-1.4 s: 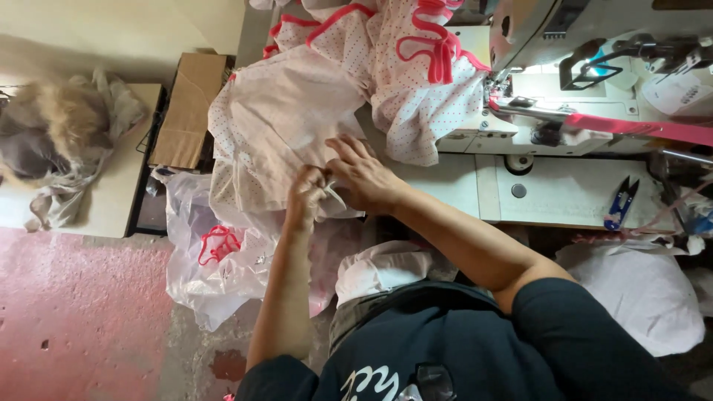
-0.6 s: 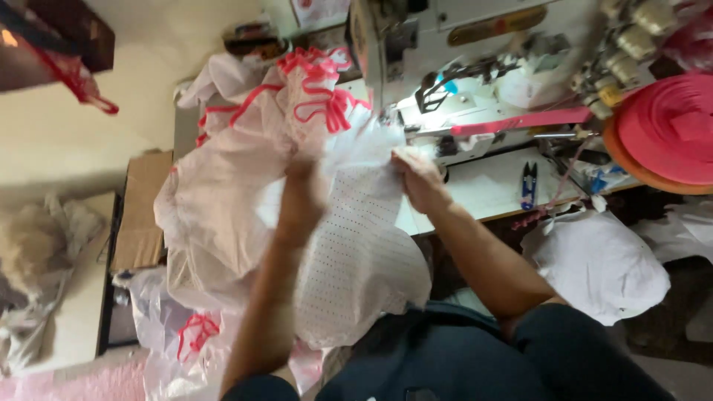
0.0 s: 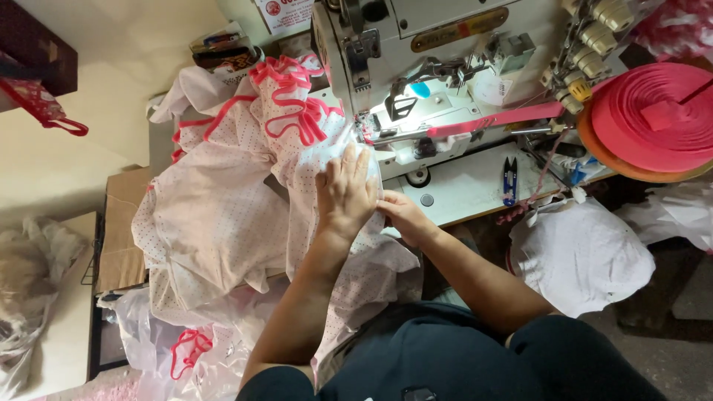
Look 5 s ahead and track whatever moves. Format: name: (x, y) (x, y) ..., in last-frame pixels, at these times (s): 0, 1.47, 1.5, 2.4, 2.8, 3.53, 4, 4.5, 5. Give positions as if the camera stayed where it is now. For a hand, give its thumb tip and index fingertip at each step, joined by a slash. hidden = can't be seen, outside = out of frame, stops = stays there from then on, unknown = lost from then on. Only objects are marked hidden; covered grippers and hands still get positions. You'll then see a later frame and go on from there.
white polka-dot fabric piece: (340, 223) (343, 194) (342, 194) (330, 192) (315, 187) (319, 179) (336, 184) (326, 163) (308, 145)
left hand: (372, 174)/(365, 151) (312, 181)/(314, 174) (306, 164)/(304, 156) (347, 144)/(335, 124) (347, 164)/(355, 159) (364, 166)/(361, 143) (342, 141)/(327, 118) (338, 219)/(346, 215) (359, 168)/(361, 150)
right hand: (371, 203)/(370, 206) (382, 179)/(381, 179) (379, 179)/(378, 178) (359, 188)/(351, 196) (366, 181)/(365, 187) (362, 197)/(358, 202) (373, 189)/(371, 200) (384, 170)/(384, 176) (379, 170)/(376, 178)

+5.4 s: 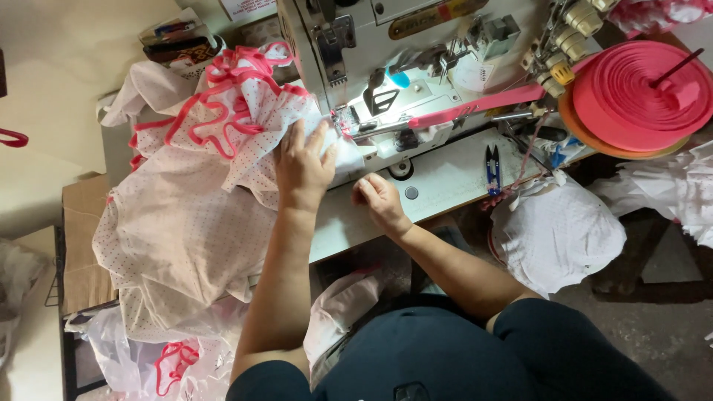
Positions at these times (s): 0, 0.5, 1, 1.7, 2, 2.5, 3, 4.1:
white polka-dot fabric piece: (267, 136) (244, 128) (235, 160) stops
white polka-dot fabric piece: (180, 234) (180, 234) (176, 240) (164, 345) outside (334, 253) (338, 243) (340, 209)
left hand: (333, 146)/(324, 123) (305, 132)/(297, 106) (272, 250)/(268, 248) (166, 351)/(164, 313) (269, 347)/(281, 346) (297, 191)/(293, 169) (356, 181)/(346, 155) (329, 182)/(321, 173)
right hand: (359, 180)/(352, 194) (356, 188)/(352, 201) (306, 221)/(299, 219) (342, 344)/(340, 351) (468, 316)/(453, 322) (361, 161)/(348, 152) (350, 195)/(350, 199) (354, 186)/(357, 196)

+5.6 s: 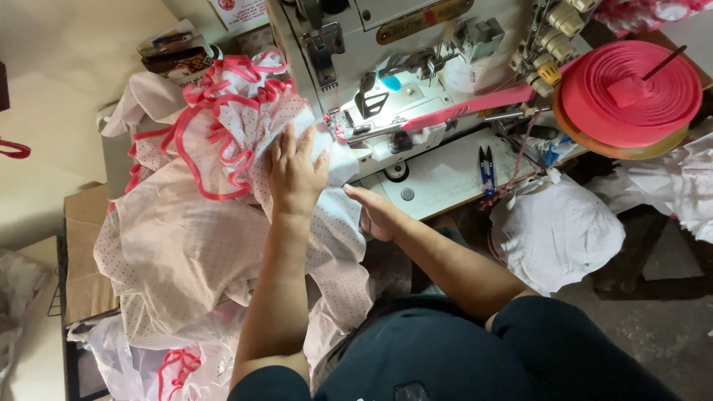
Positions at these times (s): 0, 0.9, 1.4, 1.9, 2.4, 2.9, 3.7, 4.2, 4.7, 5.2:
white polka-dot fabric piece: (317, 206) (294, 165) (304, 174) (301, 160) (303, 160) (285, 141) (257, 110) (271, 130) stops
white polka-dot fabric piece: (184, 239) (184, 239) (184, 239) (184, 239) (184, 239) (184, 239) (184, 239) (184, 242) (189, 241) (170, 253)
left hand: (325, 152)/(311, 128) (342, 173)/(343, 151) (332, 151)/(320, 132) (345, 218)/(334, 207) (310, 161)/(315, 164) (337, 166)/(330, 146) (312, 121)/(286, 99) (273, 256)/(268, 258) (272, 262)/(274, 260) (244, 263)/(219, 247)
right hand: (344, 186)/(339, 198) (341, 186)/(338, 190) (344, 201)/(338, 204) (347, 179)/(351, 194) (358, 171)/(358, 176) (349, 170)/(353, 182) (354, 189)/(356, 200) (313, 212)/(311, 215) (286, 228)/(274, 220) (232, 246)/(229, 242)

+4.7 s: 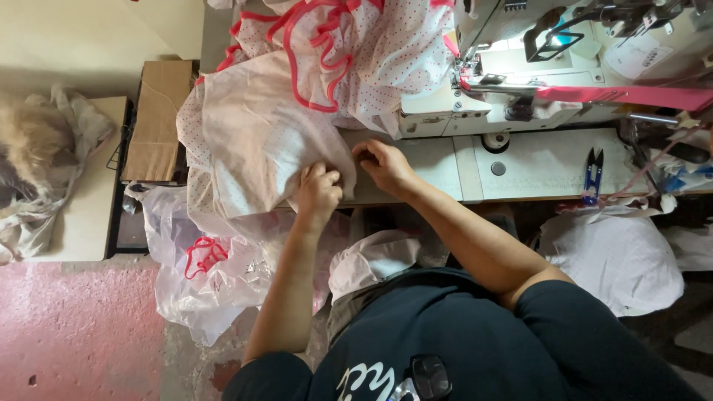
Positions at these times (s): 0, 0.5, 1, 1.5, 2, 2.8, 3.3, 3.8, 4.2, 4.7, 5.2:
white polka-dot fabric piece: (270, 139) (259, 142) (363, 260) (397, 170) (411, 170) (416, 171) (423, 173) (435, 175) (425, 175) (446, 167) (442, 167)
left hand: (336, 189)/(337, 188) (318, 179)/(299, 154) (279, 252)/(304, 239) (440, 138)/(448, 108) (457, 134)/(464, 105) (458, 128)/(467, 105) (455, 123)/(463, 105) (445, 126)/(463, 116) (453, 128)/(470, 111) (420, 201)/(430, 185) (398, 197)/(410, 195)
right hand: (362, 160)/(353, 149) (314, 157)/(312, 153) (505, 221)/(483, 217) (430, 160)/(426, 158) (431, 165)/(428, 161) (434, 160)/(428, 163) (437, 156)/(430, 160) (433, 174)/(428, 171) (433, 176)/(423, 173) (457, 151)/(453, 147) (451, 144)/(451, 148)

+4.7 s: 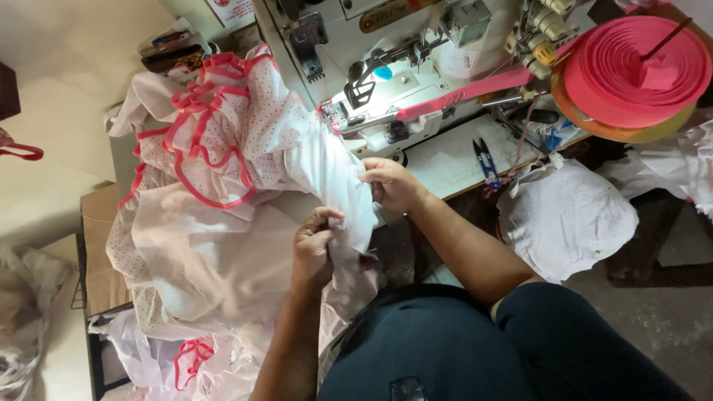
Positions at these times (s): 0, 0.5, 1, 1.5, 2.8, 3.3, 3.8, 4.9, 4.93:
white polka-dot fabric piece: (334, 200) (336, 200) (335, 197) (298, 165) (313, 179) (293, 163) (295, 159) (302, 153) (304, 153)
left hand: (338, 234)/(340, 217) (320, 238)/(328, 232) (313, 232)/(326, 229) (336, 170)/(335, 151) (279, 137)/(283, 126) (344, 171)/(338, 146) (338, 159)/(332, 144) (317, 188)/(326, 185) (311, 180)/(319, 178)
right hand: (358, 177)/(354, 175) (355, 171)/(358, 175) (363, 173)/(366, 177) (337, 172)/(335, 167) (340, 177)/(338, 175) (347, 201)/(345, 204) (347, 188)/(343, 192) (360, 166)/(359, 164) (357, 167)/(358, 165)

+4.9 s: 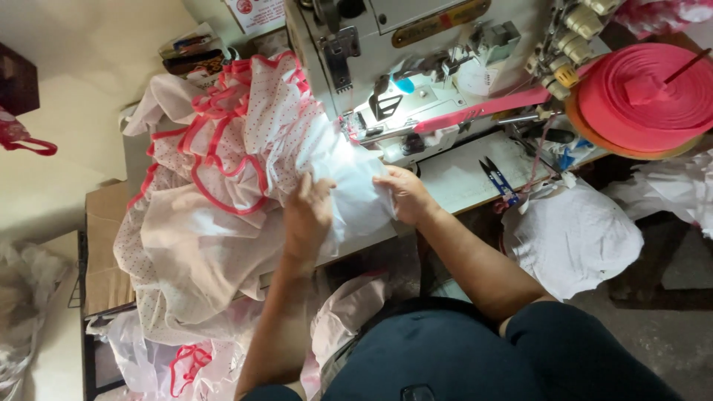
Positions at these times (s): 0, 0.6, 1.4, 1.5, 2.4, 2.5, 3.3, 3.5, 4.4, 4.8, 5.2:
white polka-dot fabric piece: (317, 162) (293, 138) (260, 101) (270, 106) (269, 109) (269, 109) (273, 120) (272, 118) (274, 131) (310, 186) (326, 208)
blue thread snips: (498, 182) (498, 182) hidden hidden (463, 178) (464, 175) (363, 169) (341, 148) (328, 153) (388, 175) (378, 189)
left hand: (324, 189)/(332, 187) (347, 167)/(337, 146) (322, 121)/(303, 103) (307, 126)/(296, 107) (332, 140)/(322, 112) (332, 142)/(318, 116) (306, 180)/(311, 165) (305, 184)/(311, 161) (303, 191)/(312, 186) (344, 302)/(352, 296) (345, 202)/(337, 163)
right hand: (369, 178)/(370, 175) (358, 173)/(359, 181) (489, 184)/(486, 179) (492, 174)/(485, 165) (470, 185)/(475, 175) (472, 180)/(477, 178) (367, 169)/(360, 153) (348, 164)/(333, 153) (342, 157)/(335, 142) (387, 179)/(383, 158) (380, 191)/(376, 166)

